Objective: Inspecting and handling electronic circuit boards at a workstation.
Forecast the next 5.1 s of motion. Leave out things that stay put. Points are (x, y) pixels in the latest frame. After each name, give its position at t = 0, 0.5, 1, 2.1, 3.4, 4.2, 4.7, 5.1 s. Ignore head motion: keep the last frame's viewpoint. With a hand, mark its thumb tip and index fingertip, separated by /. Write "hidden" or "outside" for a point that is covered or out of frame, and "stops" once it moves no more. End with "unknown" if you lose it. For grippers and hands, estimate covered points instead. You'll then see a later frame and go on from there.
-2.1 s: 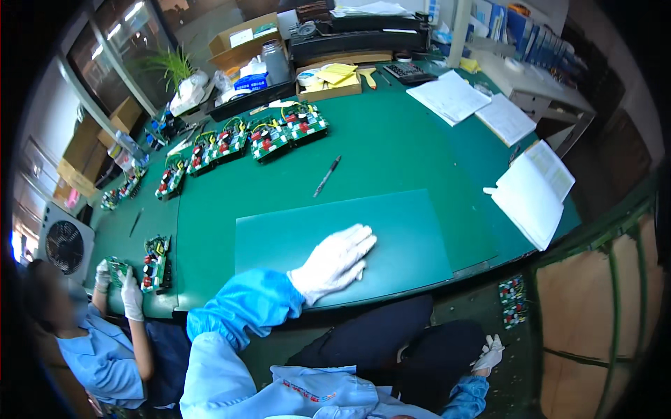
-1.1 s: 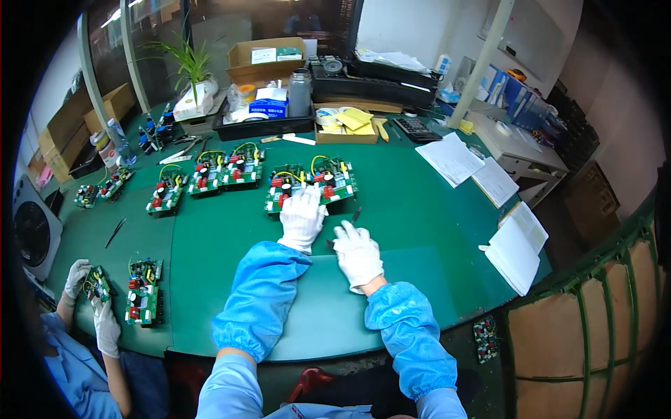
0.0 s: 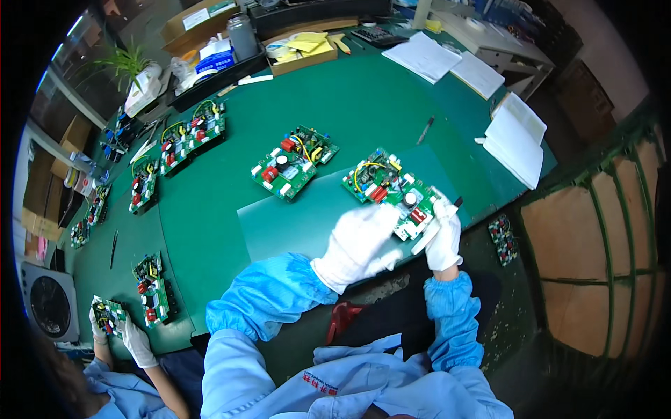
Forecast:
green circuit board with yellow wire: (391, 192) (392, 216) (397, 215) (386, 216) (387, 220) (380, 220) (376, 220) (373, 222)
black tweezers: (457, 204) (449, 193) (448, 194) (440, 196) (440, 196) (446, 200) stops
left hand: (396, 253)/(396, 213) (361, 212)/(351, 198) (358, 219)/(351, 220) (367, 216)/(374, 225) (355, 200)/(357, 187) (329, 200)/(343, 195) stops
right hand: (442, 202)/(432, 190) (437, 197)/(423, 192) (434, 199)/(422, 195) (427, 201)/(420, 195) (427, 202)/(420, 195) (433, 203)/(424, 196) stops

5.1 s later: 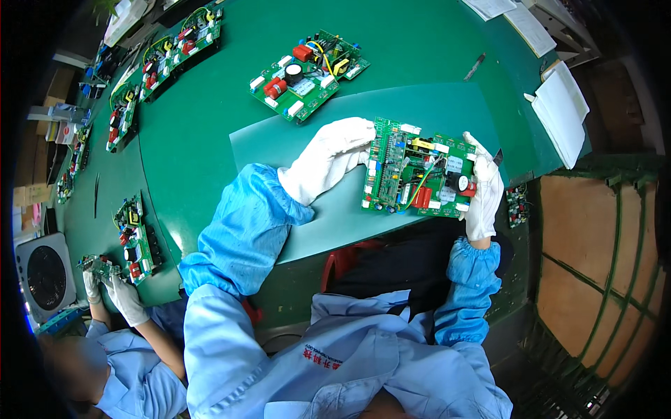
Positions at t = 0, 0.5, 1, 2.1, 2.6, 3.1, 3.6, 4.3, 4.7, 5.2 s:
black tweezers: (498, 159) (499, 159) (500, 162) (500, 166) (502, 170) stops
left hand: (359, 135)/(376, 130) (358, 136)/(375, 133) (358, 135)/(370, 132) (353, 135)/(365, 131) (349, 135)/(361, 129) (356, 134)/(366, 130) (349, 132)/(358, 130) (358, 127)/(368, 127) stops
right hand: (485, 155)/(471, 141) (484, 157)/(472, 141) (487, 160)/(473, 142) (487, 163)/(476, 142) (487, 165)/(476, 143) (488, 165)/(476, 143) (486, 167)/(474, 144) (490, 168)/(473, 143) stops

